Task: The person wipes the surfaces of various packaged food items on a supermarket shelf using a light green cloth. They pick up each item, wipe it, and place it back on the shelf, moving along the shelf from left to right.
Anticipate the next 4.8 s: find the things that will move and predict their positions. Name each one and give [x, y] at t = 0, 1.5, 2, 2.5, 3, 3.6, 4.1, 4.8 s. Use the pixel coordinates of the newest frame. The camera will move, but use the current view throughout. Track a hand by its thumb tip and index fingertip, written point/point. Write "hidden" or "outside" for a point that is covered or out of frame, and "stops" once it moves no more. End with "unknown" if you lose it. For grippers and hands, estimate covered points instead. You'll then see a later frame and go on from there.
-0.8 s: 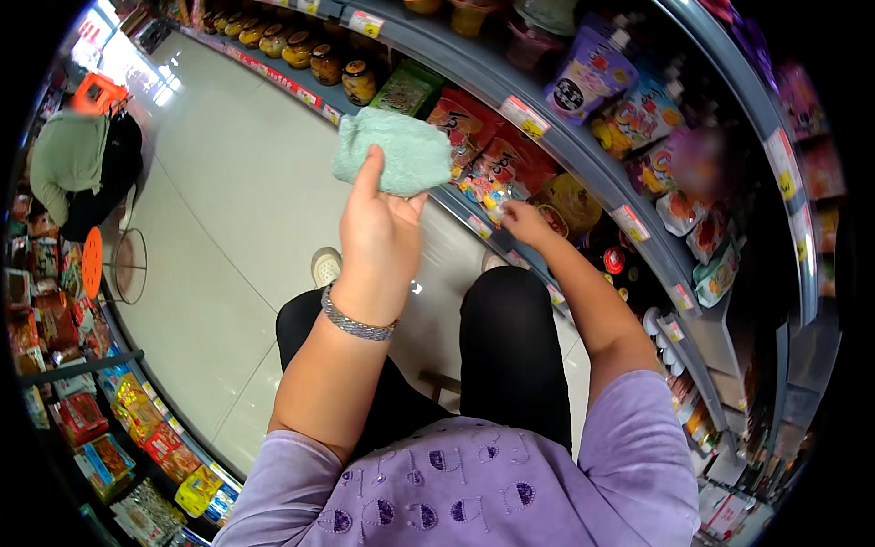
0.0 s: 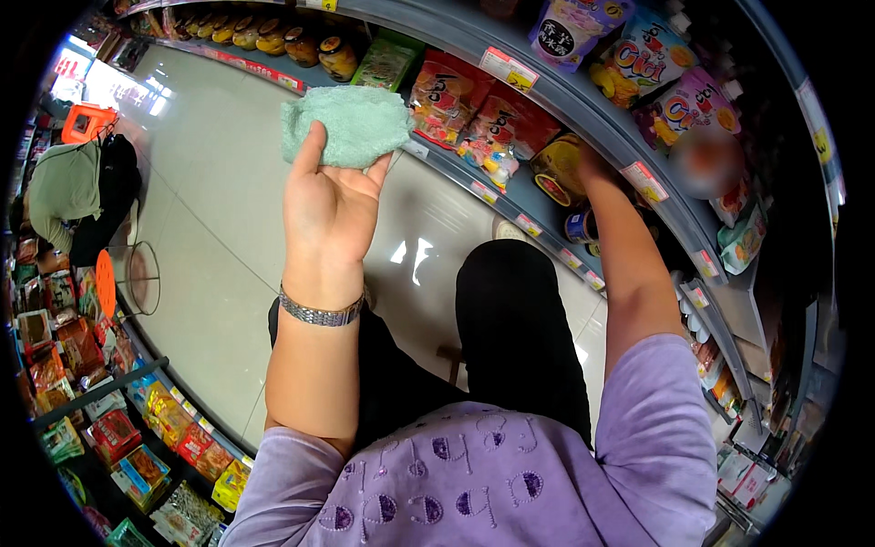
light green cloth: hidden [424, 234] [432, 204] [348, 146] [365, 149] hidden hidden [297, 139]
yellow backpack-shaped jelly bag: [561, 170] [410, 150] [413, 158] [436, 243] [490, 236] [489, 195] [432, 201] [454, 187]
right hand: [584, 135]/[594, 120] [481, 85]/[465, 92] [474, 143]/[463, 147] [493, 195]/[483, 190] [609, 143]/[546, 124] [609, 151]/[558, 119] [508, 173]/[497, 175] [462, 152]/[464, 146]

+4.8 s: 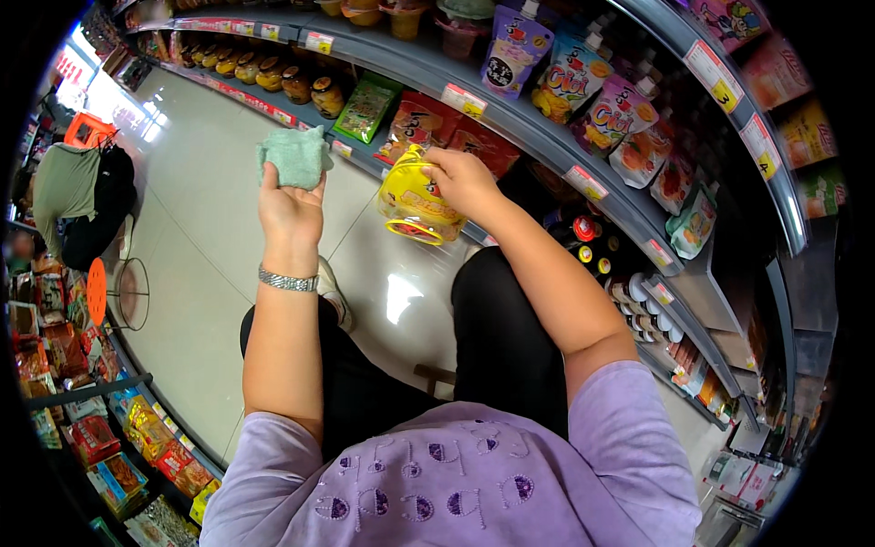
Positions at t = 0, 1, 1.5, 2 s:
light green cloth: [294, 156] [320, 151] [334, 156] [321, 159]
yellow backpack-shaped jelly bag: [421, 200] [526, 190] [539, 183] [539, 183]
left hand: [268, 163]/[287, 144] [293, 154]/[313, 138] [306, 159]/[328, 145] [294, 163]/[317, 146]
right hand: [427, 170]/[430, 166] [545, 159]/[556, 146] [509, 157]/[516, 137] [499, 147]/[506, 136]

